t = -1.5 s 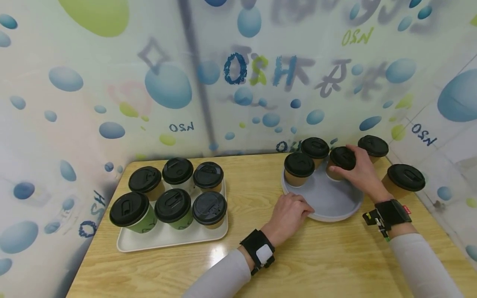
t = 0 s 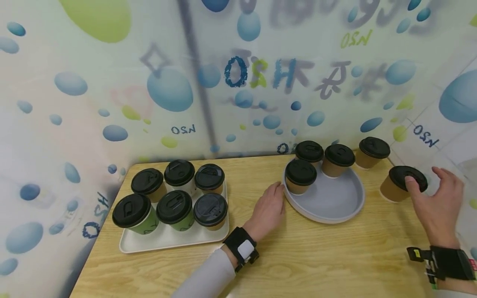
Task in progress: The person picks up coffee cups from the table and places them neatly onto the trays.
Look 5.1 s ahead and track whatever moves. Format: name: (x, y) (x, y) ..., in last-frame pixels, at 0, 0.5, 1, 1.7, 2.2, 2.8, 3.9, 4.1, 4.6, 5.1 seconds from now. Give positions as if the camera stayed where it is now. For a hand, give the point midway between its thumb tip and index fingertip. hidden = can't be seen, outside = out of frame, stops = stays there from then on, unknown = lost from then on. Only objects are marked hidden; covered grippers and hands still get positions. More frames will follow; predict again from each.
brown paper cup with black lid: (402, 184) (401, 183) (399, 183) (398, 182) (398, 178) (371, 169) (351, 173) stops
left hand: (279, 193) (281, 193) (283, 201) (288, 208) (288, 209) (288, 209) (289, 209) (289, 208) (282, 198) (283, 202)
right hand: (423, 173) (409, 178) (404, 181) (402, 179) (403, 173) (374, 166) (353, 168) (357, 167) (391, 155) (380, 140)

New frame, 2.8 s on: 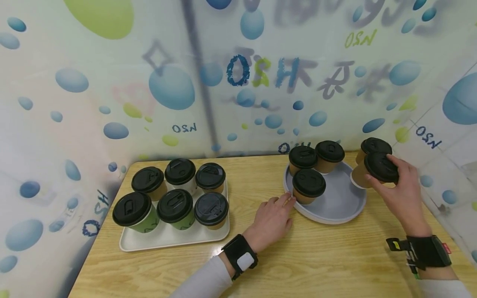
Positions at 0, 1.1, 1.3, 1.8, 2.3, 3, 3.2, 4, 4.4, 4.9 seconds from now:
brown paper cup with black lid: (374, 171) (353, 173) stops
brown paper cup with black lid: (373, 149) (373, 149) (373, 149) (373, 149) (373, 149) (370, 150) (371, 150) (402, 150) (411, 153) (397, 175)
left hand: (289, 209) (290, 209) (290, 208) (283, 198) (284, 202) (284, 203) stops
right hand: (376, 167) (354, 169) (359, 168) (394, 156) (382, 141) (369, 144) (370, 144) (406, 143) (423, 145) (408, 168)

